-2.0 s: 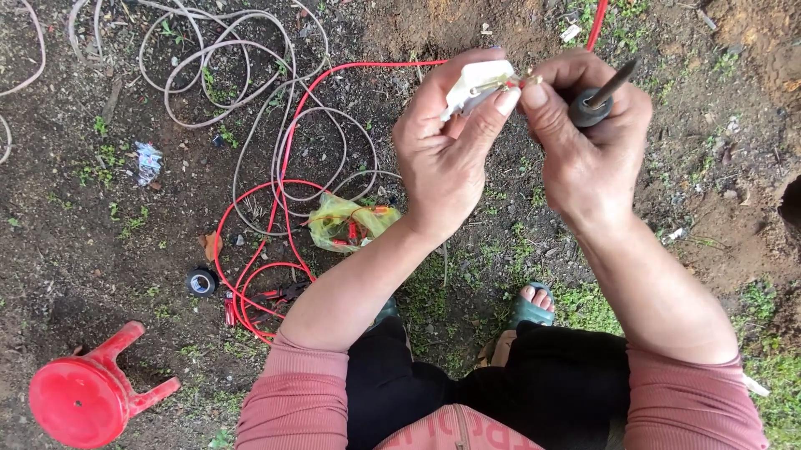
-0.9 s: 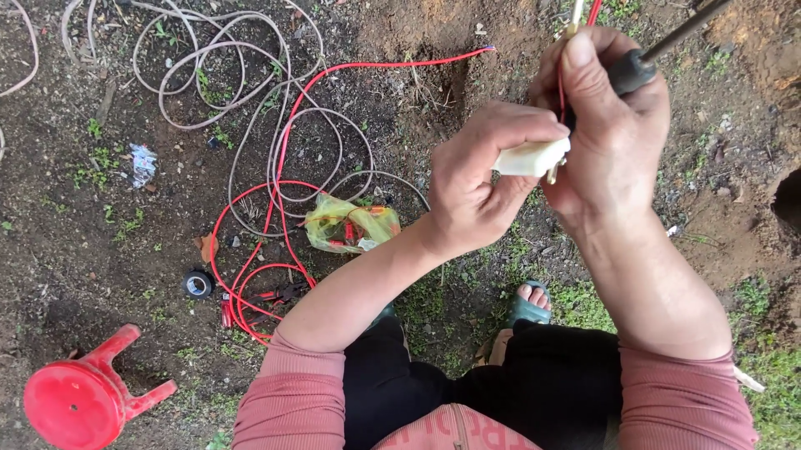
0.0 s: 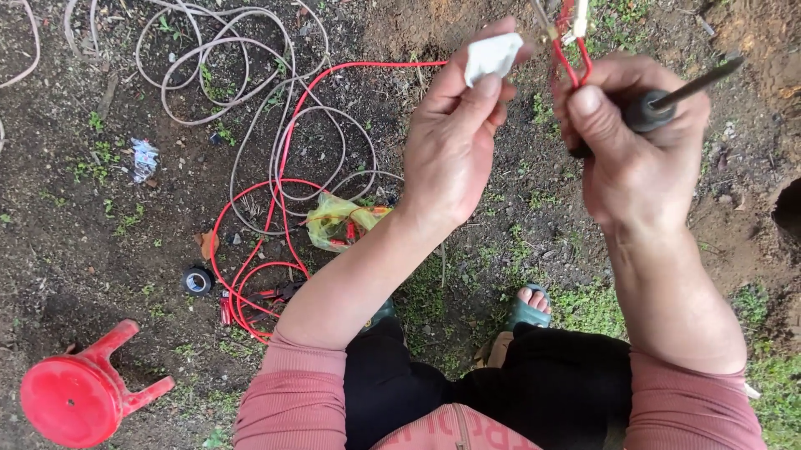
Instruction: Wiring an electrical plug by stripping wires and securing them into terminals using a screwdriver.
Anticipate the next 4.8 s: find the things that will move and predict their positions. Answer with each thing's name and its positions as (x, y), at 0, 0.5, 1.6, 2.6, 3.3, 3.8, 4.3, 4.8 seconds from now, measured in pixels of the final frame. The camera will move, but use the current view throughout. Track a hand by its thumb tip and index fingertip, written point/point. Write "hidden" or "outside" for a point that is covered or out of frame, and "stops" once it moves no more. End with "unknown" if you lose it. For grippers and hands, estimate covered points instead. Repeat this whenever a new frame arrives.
white plug body: (492, 58) (511, 59) (498, 74) (510, 84) (503, 99) (503, 99) (501, 107) (518, 106)
black-handled screwdriver: (651, 110) (588, 112) (583, 107) (608, 88) (582, 61) (591, 75) (596, 76) (616, 110)
red cable with plug pins: (577, 72) (519, 81) (553, 14) (538, 130) (540, 119) (535, 123) (534, 134) (516, 139)
left hand: (493, 87)/(493, 31) (505, 92)/(521, 21) (514, 98)/(497, 78) (528, 109)/(535, 52) (525, 119)/(530, 100) (521, 117)/(530, 81) (518, 123)/(532, 102) (514, 121)/(537, 105)
right hand: (574, 101)/(578, 93) (513, 104)/(518, 95) (507, 100)/(536, 63) (508, 97)/(533, 68) (487, 81)/(520, 62) (489, 86)/(528, 65) (492, 99)/(519, 71) (524, 136)/(531, 82)

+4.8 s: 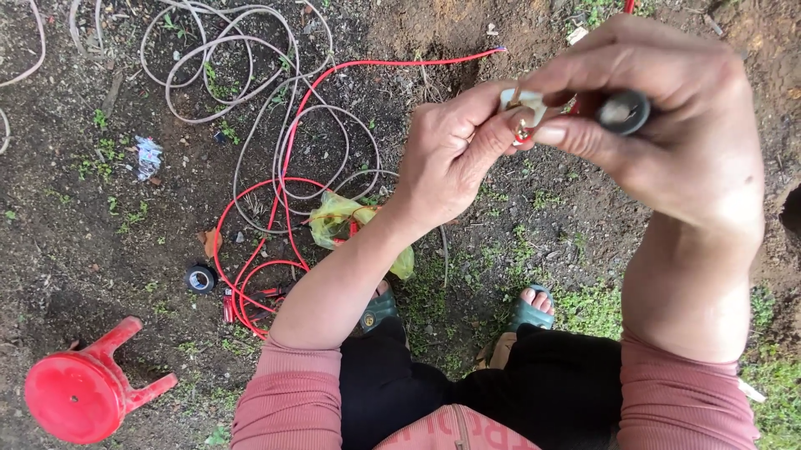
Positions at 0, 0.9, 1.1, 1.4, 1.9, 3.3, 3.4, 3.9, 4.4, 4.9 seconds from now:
white plug body: (523, 106) (517, 102) (514, 103) (506, 105) (482, 107) (432, 62) (437, 58) (356, 57) (328, 82) (324, 91)
black-handled screwdriver: (622, 111) (628, 83) (621, 90) (612, 88) (573, 97) (529, 103) (534, 98) (481, 91) hidden hidden
red cable with plug pins: (521, 140) (538, 130) (535, 132) (529, 133) (512, 127) (460, 88) (497, 23) (400, 72) (387, 97) (387, 105)
left hand: (519, 122)/(542, 106) (516, 124)/(530, 91) (511, 130)/(528, 93) (499, 134)/(519, 94) (499, 125)/(504, 106) (433, 73)/(436, 27) (436, 76)/(444, 30) (332, 54)/(326, 25) (315, 90)/(281, 55) (314, 95)/(302, 56)
right hand: (529, 137)/(537, 82) (532, 103)/(559, 75) (526, 104)/(556, 81) (518, 109)/(545, 78) (489, 102)/(512, 90) (462, 114)/(464, 71) (459, 94)/(468, 74) (426, 67)/(440, 35) (351, 224)/(353, 220) (360, 241)/(362, 232)

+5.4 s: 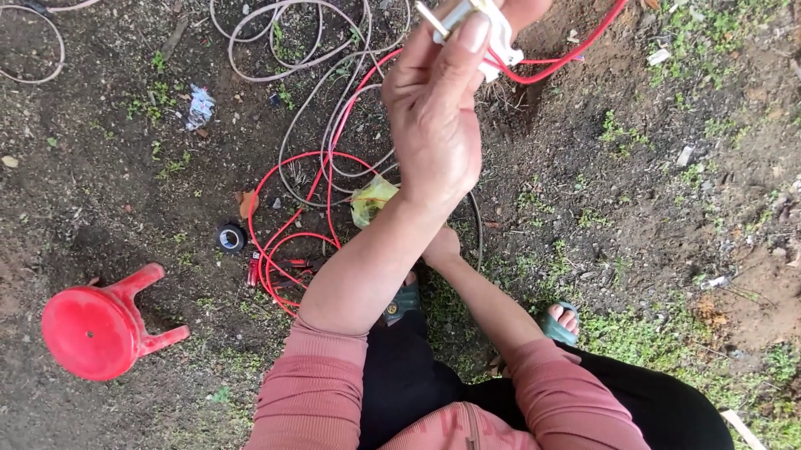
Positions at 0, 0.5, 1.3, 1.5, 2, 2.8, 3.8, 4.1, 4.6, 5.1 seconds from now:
white plug body: (486, 35) (491, 31) (620, 56) (620, 57) (637, 89) (634, 121) (685, 127) (680, 129) (637, 154) (633, 137)
white plug cover: hidden hidden (623, 114) (617, 105) (636, 112) (637, 135) (685, 146) (682, 139) (632, 163) (630, 149)
black-handled screwdriver: hidden hidden (717, 142) (707, 134) (733, 142) (749, 146) (772, 136) (762, 137) (720, 194) (719, 176)
red cable with plug pins: (551, 70) (566, 59) outside outside outside outside outside outside outside (681, 22)
left hand: (467, 45)/(466, 4) (478, 35)/(494, 2) (611, 81)/(637, 39) (611, 83)/(644, 37) (658, 130)/(698, 63) (639, 138)/(658, 89) (640, 154)/(654, 137) (641, 154)/(662, 128) (634, 145)/(643, 126) (633, 157)/(633, 119)
right hand: (403, 245)/(404, 231) (425, 230)/(425, 213) (642, 123)/(667, 102) (632, 113)/(649, 96) (645, 115)/(692, 98) (649, 144)/(673, 106) (724, 152)/(704, 115) (713, 146)/(701, 114) (621, 168)/(658, 144) (615, 166)/(659, 128)

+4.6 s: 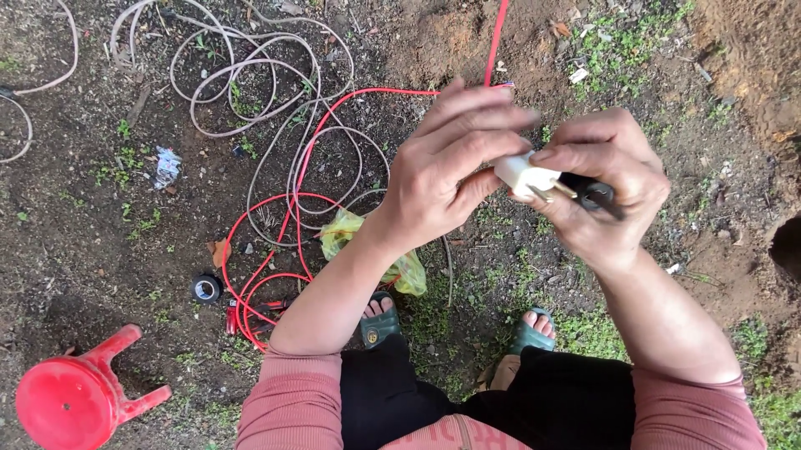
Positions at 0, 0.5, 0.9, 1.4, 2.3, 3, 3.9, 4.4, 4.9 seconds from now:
white plug body: (527, 172) (518, 159) (520, 143) (593, 131) (563, 156) (566, 135) (537, 119) (523, 129) (504, 87)
white plug cover: (524, 180) (518, 169) (522, 152) (595, 139) (565, 164) (569, 143) (533, 128) (521, 136) (506, 91)
black-handled screwdriver: (597, 196) (591, 182) (591, 159) (659, 157) (631, 175) (634, 152) (601, 125) (587, 127) (600, 103)
red cable with plug pins: (496, 45) (528, 67) (502, 107) (552, 112) (532, 126) (550, 94) (509, 46) (525, 52) (549, 75)
left hand: (523, 165)/(522, 149) (522, 175)/(511, 145) (482, 159)/(458, 100) (344, 256)/(350, 248) (351, 251)/(353, 245) (359, 242)/(358, 238) (536, 124)/(537, 120) (516, 142)/(526, 101) (498, 100)/(501, 59)
right hand: (518, 185)/(542, 162) (513, 184)/(539, 149) (521, 165)/(542, 135) (613, 147)/(610, 154) (582, 172)/(601, 146) (595, 149)/(604, 124) (545, 121)/(560, 112) (527, 130)/(544, 113) (562, 84)/(561, 83)

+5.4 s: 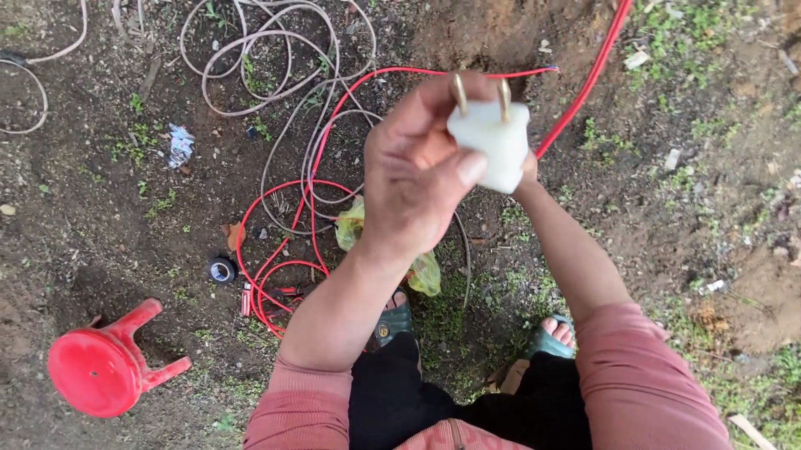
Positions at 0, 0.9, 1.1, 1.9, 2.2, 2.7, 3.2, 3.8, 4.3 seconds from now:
white plug body: (493, 144) (493, 135) (472, 133) (520, 204) (526, 207) (557, 171) (543, 219) (531, 184) (508, 230)
white plug cover: (494, 149) (495, 140) (476, 136) (527, 205) (532, 208) (565, 167) (547, 217) (537, 181) (515, 234)
black-handled screwdriver: hidden hidden hidden (620, 253) (608, 262) (625, 250) (659, 262) outside (687, 271)
red cable with plug pins: (588, 85) (615, 80) (627, 103) (702, 78) (712, 84) (692, 92) (651, 96) (721, 148) (797, 197)
small metal screw: hidden hidden hidden (552, 206) (547, 209) hidden hidden hidden (518, 228)
left hand: (486, 163)/(488, 92) (479, 151)/(496, 88) (466, 140)/(488, 80) (523, 193)/(551, 173) (520, 203)/(551, 178) (545, 173)/(573, 138) (542, 203)/(558, 194) (525, 189)/(545, 165) (512, 200)/(515, 206)
right hand: (480, 161)/(505, 126) (501, 154)/(484, 122) (539, 103)/(536, 102) (575, 203)/(590, 205) (560, 209)/(580, 205) (553, 199)/(608, 157) (580, 225)/(637, 214) (749, 264)/outside (704, 298)/(739, 285)

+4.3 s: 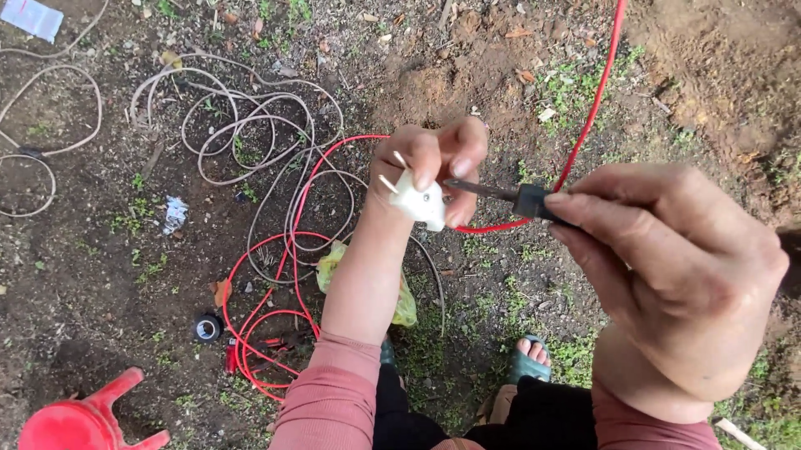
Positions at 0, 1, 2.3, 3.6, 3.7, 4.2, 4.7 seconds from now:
white plug body: (419, 200) (420, 196) (412, 176) (407, 192) (406, 191) (406, 188) (402, 186)
white plug cover: (424, 202) (425, 199) (418, 176) (414, 192) (413, 191) (414, 188) (409, 186)
black-handled screwdriver: (536, 201) (509, 217) (520, 162) (523, 186) (524, 182) (522, 188) (518, 178)
red cable with plug pins: (581, 140) (548, 146) (520, 77) (528, 112) (524, 112) (518, 107) (512, 102)
left hand: (417, 178)/(420, 182) (426, 182)/(434, 183) (411, 165)/(426, 156) (402, 182)/(420, 174) (404, 182)/(422, 174) (400, 175)/(421, 167) (396, 175)/(416, 164)
right hand: (554, 220)/(563, 200) (537, 242)/(531, 234) (552, 164)/(559, 154) (541, 197)/(555, 174) (543, 199)/(554, 159) (543, 214)/(566, 186) (531, 194)/(552, 160)

